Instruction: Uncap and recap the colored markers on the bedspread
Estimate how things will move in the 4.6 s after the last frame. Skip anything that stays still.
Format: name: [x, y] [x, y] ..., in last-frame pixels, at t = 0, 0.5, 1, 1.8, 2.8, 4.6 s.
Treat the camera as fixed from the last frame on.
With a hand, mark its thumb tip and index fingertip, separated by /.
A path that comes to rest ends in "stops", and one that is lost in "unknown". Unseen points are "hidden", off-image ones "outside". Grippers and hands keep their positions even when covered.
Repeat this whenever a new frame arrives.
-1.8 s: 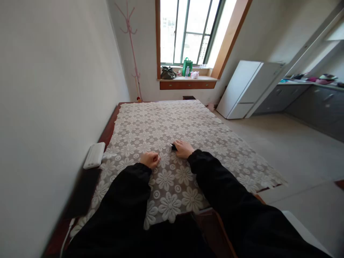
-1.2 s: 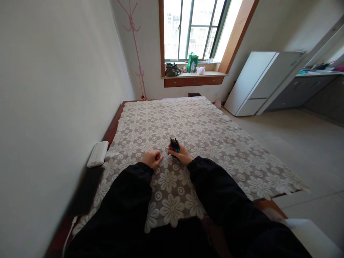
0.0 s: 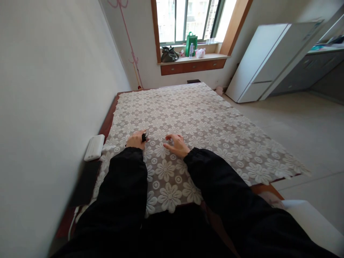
bunch of colored markers: [144, 137] [139, 141] [139, 142] [137, 142] stops
left hand: [147, 138]/[145, 130] [150, 147]/[147, 132] [144, 147]/[147, 134] [145, 142]/[145, 131] [165, 147]/[171, 138] [166, 143]/[166, 142]
right hand: [163, 144]/[165, 139] [166, 145]/[165, 140] [166, 145]/[165, 142] [166, 146]/[165, 144] [166, 146]/[163, 133] [169, 137]/[175, 144]

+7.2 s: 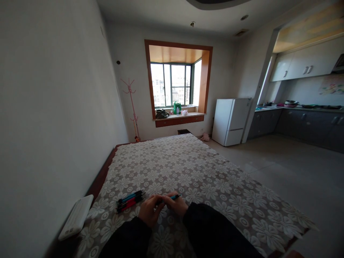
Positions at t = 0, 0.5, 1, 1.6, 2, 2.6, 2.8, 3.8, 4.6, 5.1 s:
teal marker barrel: [173, 198] [171, 196] [169, 194] hidden hidden [171, 192] [173, 192] [175, 190] [177, 190] [178, 190]
black marker cap: [159, 202] [157, 202] [156, 202] [158, 200] [158, 201] [151, 199] hidden hidden hidden [153, 200]
left hand: [163, 203]/[164, 202] [162, 201]/[163, 203] [161, 199]/[161, 206] [159, 200]/[160, 201] [160, 203]/[160, 203] [153, 198]/[155, 199] [151, 198]/[153, 197] [157, 202]/[157, 201] [156, 203]/[157, 202] [152, 203]/[156, 198]
right hand: [162, 196]/[169, 207] [162, 196]/[166, 205] [162, 197]/[164, 202] [163, 198]/[160, 196] [164, 200]/[163, 201] [171, 195]/[169, 195] [174, 194]/[171, 193] [177, 193]/[172, 193] [174, 196]/[172, 197] [179, 192]/[175, 191]

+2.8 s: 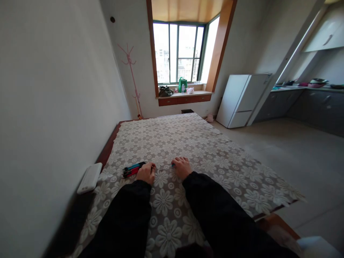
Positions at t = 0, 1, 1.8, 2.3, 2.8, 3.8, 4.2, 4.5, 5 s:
teal marker barrel: [174, 165] [176, 163] [177, 163] [178, 163] [174, 165] [179, 163] [182, 162] [182, 162] hidden
left hand: [153, 168]/[155, 168] [159, 172]/[159, 171] [158, 172]/[159, 172] [154, 172]/[158, 168] [157, 169]/[160, 169] [156, 170]/[159, 169] [158, 174]/[160, 173] stops
right hand: [175, 166]/[172, 166] [177, 165]/[173, 165] [175, 168]/[173, 168] [179, 165]/[176, 164] [175, 166]/[171, 167] [173, 168]/[172, 169] [172, 170]/[171, 170] [170, 173]/[169, 173] [172, 168]/[172, 169]

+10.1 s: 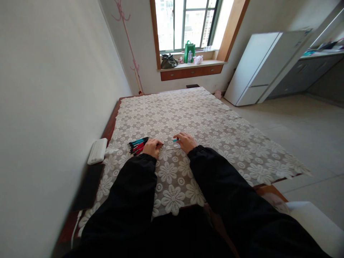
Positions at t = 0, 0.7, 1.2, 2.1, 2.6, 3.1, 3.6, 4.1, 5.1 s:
thin white ink refill: [172, 148] [172, 148] [172, 148] [172, 148] [172, 148] [170, 148] [172, 141] [173, 141] [170, 142]
left hand: [160, 145]/[162, 145] [161, 143]/[163, 142] [161, 145]/[163, 143] [165, 148]/[165, 148] [166, 148]/[166, 148] [167, 149]/[167, 149] [166, 149]/[166, 149] [164, 148]/[165, 148] [162, 145]/[163, 146]
right hand: [178, 141]/[174, 140] [178, 142]/[173, 141] [176, 142]/[173, 142] [173, 147]/[172, 147] [173, 147]/[172, 147] [173, 146]/[171, 147] [177, 145]/[175, 145] [179, 139]/[176, 139] [178, 140]/[177, 141]

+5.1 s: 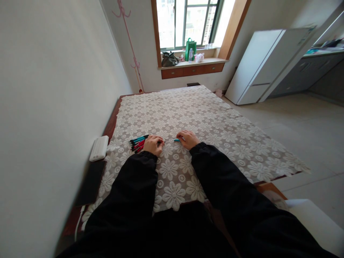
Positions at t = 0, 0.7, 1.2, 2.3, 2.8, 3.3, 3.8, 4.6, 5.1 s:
teal marker barrel: [178, 140] [181, 140] [177, 139] hidden hidden [183, 140] [189, 138] stops
right hand: [179, 138]/[177, 139] [178, 141]/[176, 141] [176, 140]/[175, 139] [178, 144]/[175, 144] [179, 142]/[177, 143] [182, 141]/[180, 142] [175, 144]/[173, 144] [174, 143]/[173, 141] [173, 143]/[172, 141]

